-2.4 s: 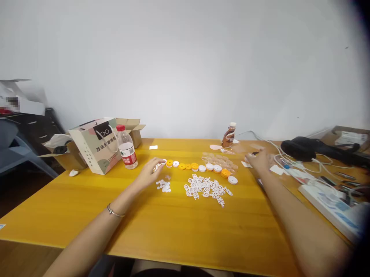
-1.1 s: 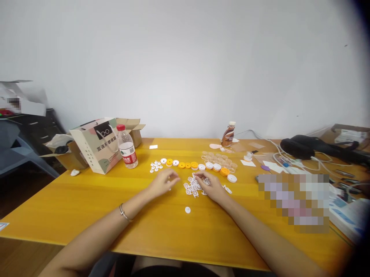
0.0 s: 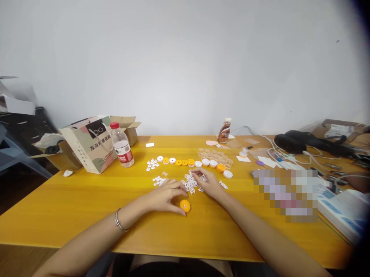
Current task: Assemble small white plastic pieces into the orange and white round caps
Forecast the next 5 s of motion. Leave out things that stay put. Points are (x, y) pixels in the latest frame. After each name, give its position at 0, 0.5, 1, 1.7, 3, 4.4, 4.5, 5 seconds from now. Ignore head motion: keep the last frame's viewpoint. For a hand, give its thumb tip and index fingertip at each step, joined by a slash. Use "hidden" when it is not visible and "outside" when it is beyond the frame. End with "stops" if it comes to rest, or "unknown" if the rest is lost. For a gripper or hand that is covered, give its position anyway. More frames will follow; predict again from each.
orange round cap: (185, 205) (186, 207) (185, 206) (186, 205) (186, 204) (186, 183) (185, 183) (189, 181)
left hand: (184, 216)/(190, 199) (162, 172)/(162, 173) (164, 173)/(164, 175) (184, 205)/(186, 204) (184, 205)/(182, 203) (183, 185)/(183, 186) (182, 185)/(182, 186) (165, 175)/(166, 176)
right hand: (195, 175)/(191, 173) (190, 188)/(191, 186) (188, 214)/(184, 199) (187, 211)/(187, 201) (187, 209)/(186, 201) (185, 189)/(184, 178) (184, 189)/(183, 179) (187, 185)/(187, 177)

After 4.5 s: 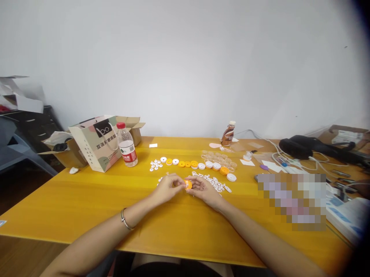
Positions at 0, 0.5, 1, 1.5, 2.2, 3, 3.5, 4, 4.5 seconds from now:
orange round cap: (188, 185) (193, 183) (191, 182) (189, 184) (187, 188) (188, 188) (210, 165) (198, 173) (195, 179)
white round cap: (202, 165) (202, 165) (202, 165) (202, 165) (202, 165) (202, 165) (194, 167) (186, 168) (189, 176)
left hand: (186, 186)/(185, 187) (169, 176)/(169, 176) (161, 181)/(161, 180) (165, 178)/(167, 179) (184, 185)/(186, 188) (186, 183)/(184, 182) (203, 167)/(203, 166) (183, 168)/(183, 169) (189, 179)/(190, 172)
right hand: (188, 191)/(186, 180) (191, 186)/(191, 179) (191, 185)/(190, 177) (190, 188)/(187, 179) (186, 190)/(183, 183) (187, 191)/(187, 182) (209, 168)/(212, 161) (196, 176)/(199, 168) (191, 182)/(194, 174)

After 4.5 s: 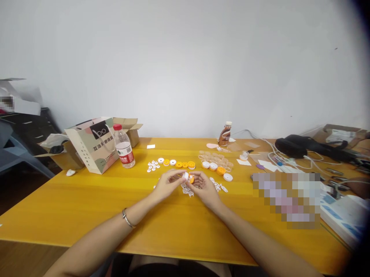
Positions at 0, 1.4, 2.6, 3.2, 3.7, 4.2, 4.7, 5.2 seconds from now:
orange round cap: (191, 179) (188, 186) (182, 200) (186, 199) (189, 183) (189, 181) (189, 182) (187, 185)
white round cap: (186, 176) (187, 183) (175, 212) (175, 212) (176, 211) (180, 180) (181, 180) (183, 183)
left hand: (185, 179)/(187, 172) (188, 187)/(189, 179) (182, 196)/(184, 199) (179, 198)/(185, 199) (180, 216)/(183, 199) (179, 184)/(181, 176) (180, 182)/(181, 177) (185, 188)/(183, 180)
right hand: (188, 183)/(190, 175) (187, 188)/(185, 178) (183, 200)/(184, 190) (187, 199)/(190, 189) (191, 186)/(189, 179) (188, 186)/(189, 177) (186, 188)/(189, 179) (186, 190)/(186, 181)

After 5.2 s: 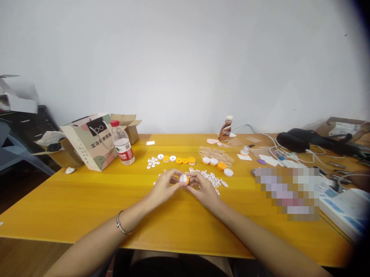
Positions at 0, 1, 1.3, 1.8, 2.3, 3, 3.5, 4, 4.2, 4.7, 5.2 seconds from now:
white round cap: (183, 179) (183, 181) (183, 198) (184, 206) stops
white lattice piece: (224, 184) (224, 184) (224, 184) (221, 181) (206, 166) (184, 178) (186, 178) (195, 172) (194, 172) (191, 178) (189, 176)
left hand: (185, 184)/(183, 176) (185, 185)/(183, 180) (183, 206)/(188, 200) (181, 184)/(185, 180) (176, 179)/(177, 179) (185, 182)/(189, 175) (185, 182)/(190, 176) (187, 190)/(191, 185) (186, 187)/(190, 186) (182, 180)/(185, 179) (178, 178)/(186, 174)
right hand: (186, 186)/(186, 177) (186, 188)/(183, 180) (210, 174)/(214, 173) (222, 183)/(222, 180) (205, 168)/(207, 167) (189, 180)/(187, 177) (188, 181)/(187, 178) (197, 170)/(197, 168) (195, 172)/(196, 169) (193, 173)/(194, 171) (190, 179)/(190, 174)

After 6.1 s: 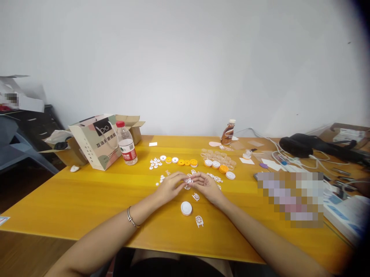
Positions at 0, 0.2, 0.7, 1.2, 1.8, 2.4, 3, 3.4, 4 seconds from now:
white round cap: (186, 208) (186, 208) (186, 208) (186, 208) (186, 208) (186, 208) (186, 208) (188, 197) (190, 190)
white lattice piece: (189, 181) (189, 182) (189, 181) (188, 181) (185, 197) (186, 203) (186, 205) (188, 195) (190, 188)
white lattice piece: (199, 221) (199, 221) (199, 221) (199, 221) (199, 221) (200, 203) hidden hidden (201, 204)
left hand: (186, 184)/(191, 178) (188, 185)/(193, 181) (189, 182)/(189, 180) (189, 183)/(190, 181) (187, 198)/(190, 196) (187, 208)/(191, 207) (187, 211)/(189, 209) (187, 173)/(188, 173) (203, 158)/(206, 156)
right hand: (190, 184)/(191, 178) (190, 183)/(191, 180) (191, 183)/(191, 182) (192, 182)/(193, 181) (203, 221)/(201, 199) (195, 216)/(197, 199) (187, 219)/(189, 205) (190, 207)/(188, 195) (191, 200)/(189, 188)

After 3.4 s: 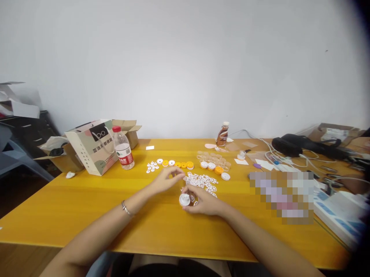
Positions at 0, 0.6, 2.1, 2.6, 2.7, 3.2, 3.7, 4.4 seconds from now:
white round cap: (184, 199) (186, 192) (190, 182) (188, 184) (190, 183) (188, 186) (188, 186) (190, 190)
white lattice piece: (184, 198) (186, 190) (189, 180) (188, 182) (188, 182) (187, 183) (187, 184) (188, 186)
clear plastic cup: hidden (200, 157) (186, 177) (185, 181) (185, 179) (185, 180) (185, 181) (187, 183)
left hand: (183, 175)/(184, 175) (199, 161)/(202, 158) (184, 182)/(187, 172) (185, 181)/(181, 183) (185, 182)/(184, 179) (183, 181)/(188, 175) (182, 182)/(185, 174) (184, 188)/(192, 175)
right hand: (186, 209)/(184, 197) (187, 202)/(185, 191) (187, 185)/(183, 179) (187, 188)/(184, 180) (187, 187)/(184, 181) (186, 186)/(181, 184) (186, 187)/(180, 184) (192, 186)/(188, 190)

